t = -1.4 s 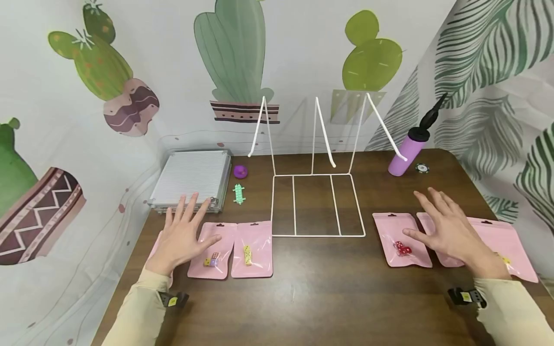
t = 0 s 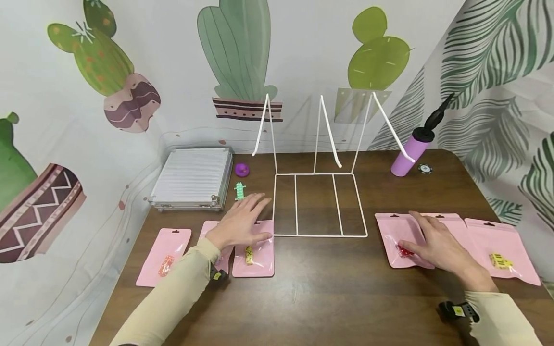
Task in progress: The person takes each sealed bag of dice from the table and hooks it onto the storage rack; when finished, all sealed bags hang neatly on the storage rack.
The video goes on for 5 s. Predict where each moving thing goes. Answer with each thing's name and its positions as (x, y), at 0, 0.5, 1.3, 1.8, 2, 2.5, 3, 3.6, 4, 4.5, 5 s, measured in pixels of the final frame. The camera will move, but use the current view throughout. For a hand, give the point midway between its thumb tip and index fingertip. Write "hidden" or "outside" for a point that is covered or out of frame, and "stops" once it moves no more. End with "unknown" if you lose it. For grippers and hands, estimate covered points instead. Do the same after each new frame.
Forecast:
pink bag with red dice: (401, 239) (401, 239) (399, 240) (396, 238) (396, 237) (397, 236) (408, 225) (429, 221) (431, 211) (419, 196) (415, 195)
right hand: (407, 228) (405, 229) (406, 231) (405, 229) (406, 228) (407, 224) (419, 213) (445, 213) (445, 201) (436, 187) (430, 186)

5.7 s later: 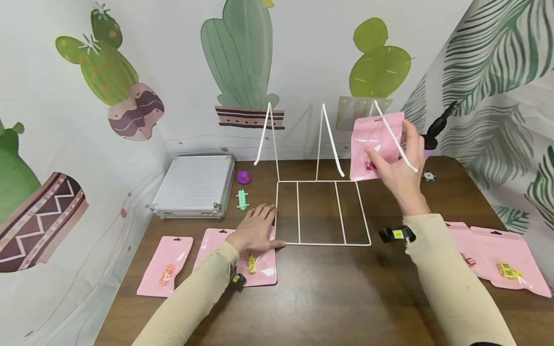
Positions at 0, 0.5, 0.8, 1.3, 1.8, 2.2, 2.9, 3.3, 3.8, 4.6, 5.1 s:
pink bag with red dice: (376, 146) (369, 134) (367, 131) stops
pink bag with red dice: (466, 248) (466, 248) (466, 248) (466, 248) (466, 248) (466, 248) (466, 248) (466, 248) (466, 248) (466, 248) (442, 244)
right hand: (388, 136) (379, 124) (380, 127) (387, 146) (401, 167) (412, 184) (437, 211) (448, 221) (453, 230) (452, 235) (454, 235)

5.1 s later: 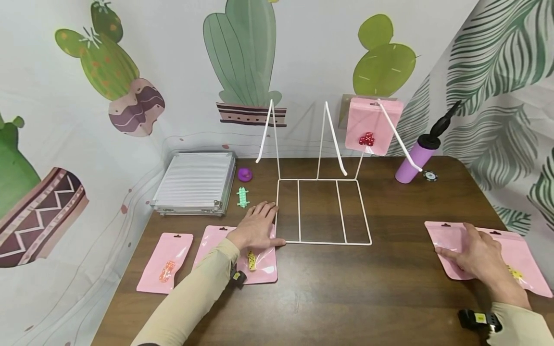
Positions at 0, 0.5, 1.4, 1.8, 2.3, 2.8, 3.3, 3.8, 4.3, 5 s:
pink bag with red dice: (453, 248) (451, 249) (454, 247) (451, 244) (452, 237) (454, 231) (457, 225) (455, 221) (436, 208) (426, 199)
right hand: (455, 236) (460, 238) (461, 235) (459, 231) (457, 224) (457, 217) (460, 215) (459, 210) (444, 196) (435, 185)

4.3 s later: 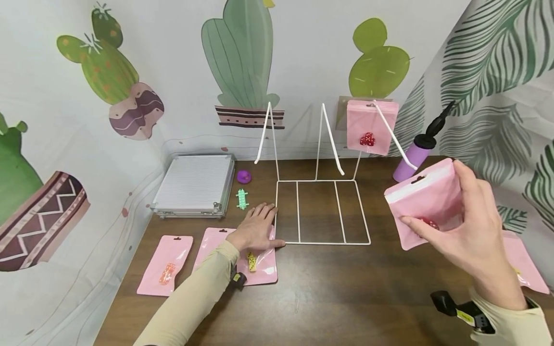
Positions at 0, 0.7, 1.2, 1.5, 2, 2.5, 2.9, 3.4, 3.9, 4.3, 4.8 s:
pink bag with red dice: (426, 204) (420, 196) (415, 194) (404, 185) (371, 137) (371, 130) stops
right hand: (438, 194) (429, 184) (421, 183) (409, 173) (379, 125) (380, 122) (384, 126) (392, 155) (416, 176) (430, 186) (452, 196)

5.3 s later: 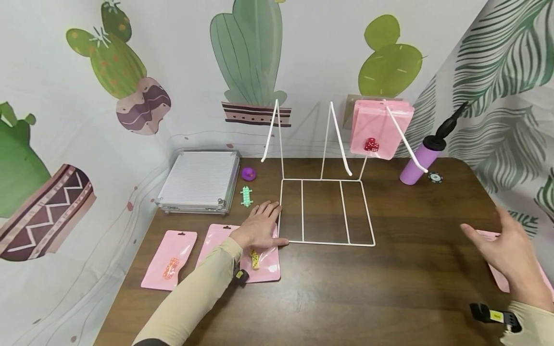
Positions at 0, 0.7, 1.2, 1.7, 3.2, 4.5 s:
pink bag with yellow dice: (503, 264) (503, 264) (503, 259) (505, 260) (501, 259) (492, 252)
right hand: (487, 215) (506, 231) (511, 242) (512, 245) (517, 252) (509, 236)

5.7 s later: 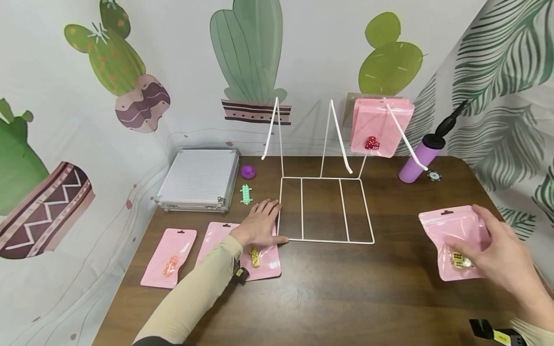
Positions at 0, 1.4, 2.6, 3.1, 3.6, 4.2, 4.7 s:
pink bag with yellow dice: (457, 242) (381, 221) (352, 195) (343, 189) (335, 157) (331, 132) (330, 128)
right hand: (463, 225) (392, 207) (364, 179) (354, 171) (348, 141) (344, 115) (343, 112)

